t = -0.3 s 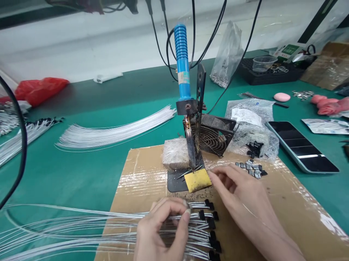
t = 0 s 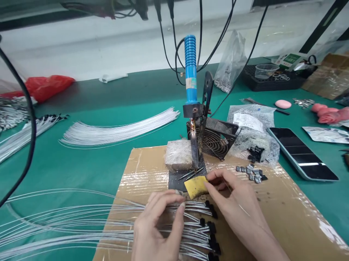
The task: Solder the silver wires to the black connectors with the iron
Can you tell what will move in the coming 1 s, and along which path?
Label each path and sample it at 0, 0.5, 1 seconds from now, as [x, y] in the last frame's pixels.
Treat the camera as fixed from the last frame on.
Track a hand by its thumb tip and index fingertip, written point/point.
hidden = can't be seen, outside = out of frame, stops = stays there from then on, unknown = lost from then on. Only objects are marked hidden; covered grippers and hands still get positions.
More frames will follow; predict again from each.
yellow cleaning sponge: [196, 187] [198, 179] [197, 182]
thin solder wire: [245, 212] [241, 193] [243, 206]
left hand: [180, 204]/[185, 203] [187, 183]/[188, 176] [185, 186]/[189, 182]
right hand: [209, 181]/[207, 182] [210, 177]/[217, 181] [211, 182]/[214, 186]

